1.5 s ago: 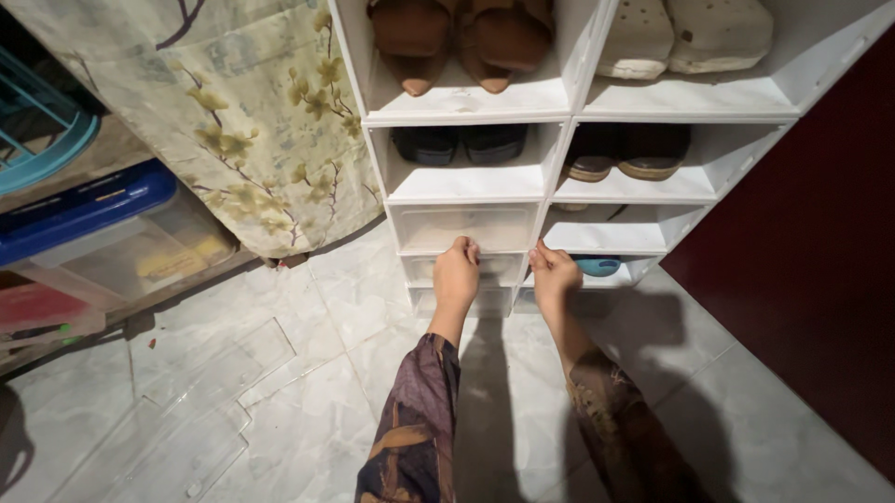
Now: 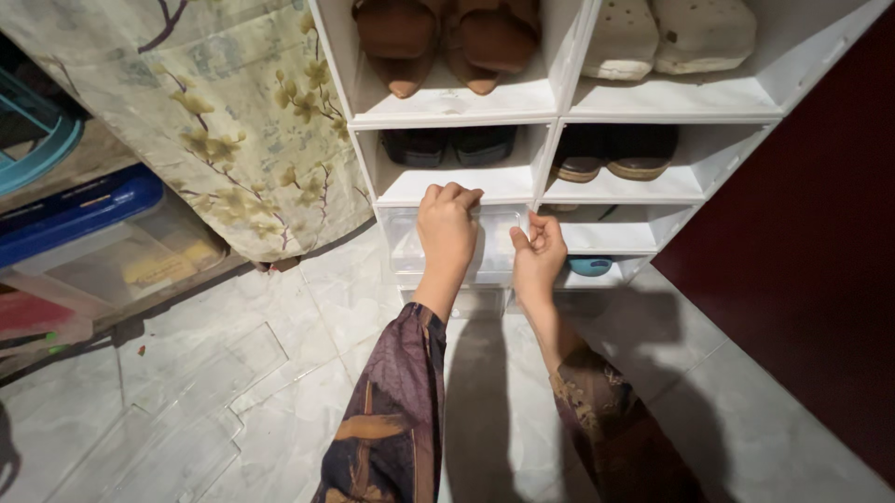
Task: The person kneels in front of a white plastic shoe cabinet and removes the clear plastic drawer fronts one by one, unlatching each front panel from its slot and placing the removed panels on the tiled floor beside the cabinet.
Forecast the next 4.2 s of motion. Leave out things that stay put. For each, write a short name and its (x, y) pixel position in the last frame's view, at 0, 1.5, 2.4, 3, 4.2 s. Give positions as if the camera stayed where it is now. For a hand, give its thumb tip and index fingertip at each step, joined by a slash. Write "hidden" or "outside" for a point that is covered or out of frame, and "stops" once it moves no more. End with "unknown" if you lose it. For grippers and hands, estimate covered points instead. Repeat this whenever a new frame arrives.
clear plastic drawer front panel: (459, 240) (464, 240) (472, 248) (447, 253) (233, 438)
left hand: (468, 208)/(480, 192) (458, 210)/(453, 188) (395, 242)/(389, 231) (354, 284)/(348, 256) outside/(132, 498)
right hand: (511, 229)/(525, 216) (517, 233)/(529, 220) (531, 249)/(539, 222) (498, 273)/(505, 219) (243, 439)/(256, 405)

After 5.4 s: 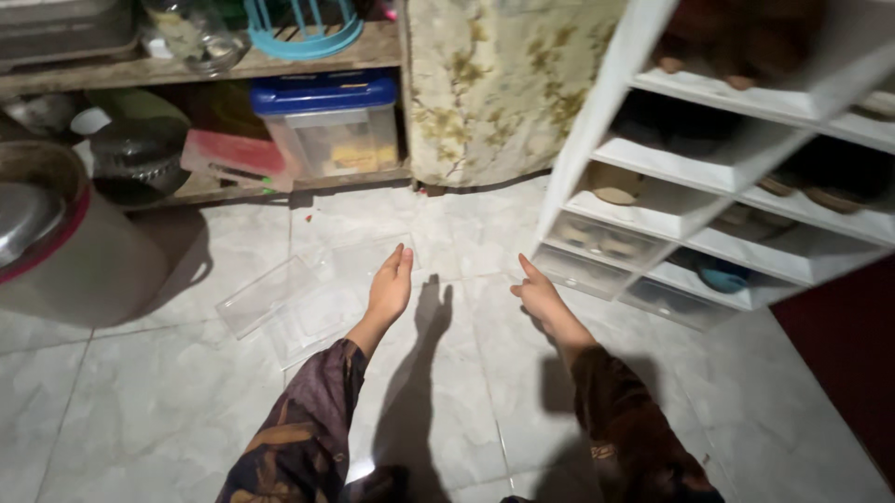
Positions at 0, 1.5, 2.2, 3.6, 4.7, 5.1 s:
clear plastic drawer front panel: (668, 303) (668, 303) (668, 303) (688, 321) (674, 318) (667, 318)
left hand: (406, 251)/(399, 245) (658, 287)/(644, 275) (645, 308)/(635, 285) (710, 286)/(724, 276) (663, 293)/(655, 275) (646, 298)/(643, 285)
right hand: (512, 288)/(522, 256) (746, 324)/(753, 312) (684, 327)/(689, 304) (743, 316)/(758, 314) (749, 326)/(760, 317) (742, 338)/(753, 318)

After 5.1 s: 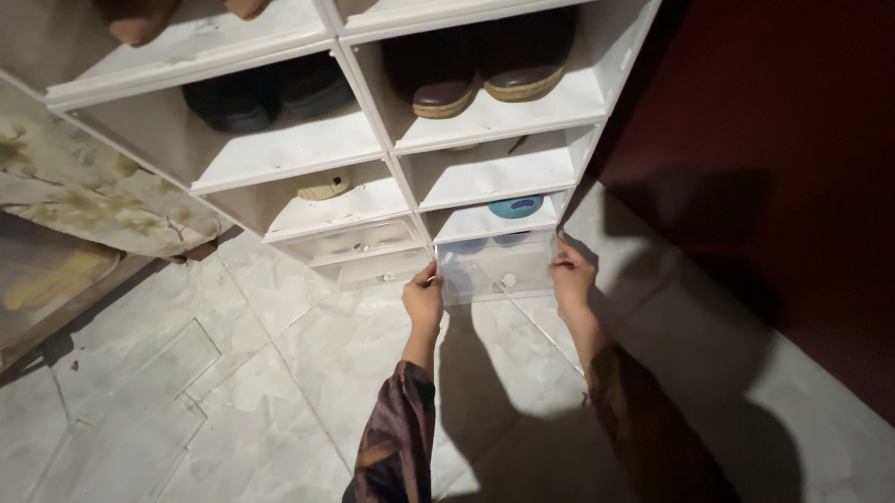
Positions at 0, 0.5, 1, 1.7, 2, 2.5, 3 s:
clear plastic drawer front panel: (496, 268) (510, 274) (486, 274) (274, 287) (106, 317) outside outside
left hand: (440, 277)/(434, 262) (446, 283)/(442, 268) (402, 296)/(394, 262) (140, 391)/(95, 315) outside outside outside
right hand: (553, 269)/(555, 241) (569, 279)/(571, 258) (553, 297)/(559, 248) (359, 310)/(358, 266) (187, 344)/(188, 286) (15, 380)/(16, 331) (26, 425)/(23, 388)

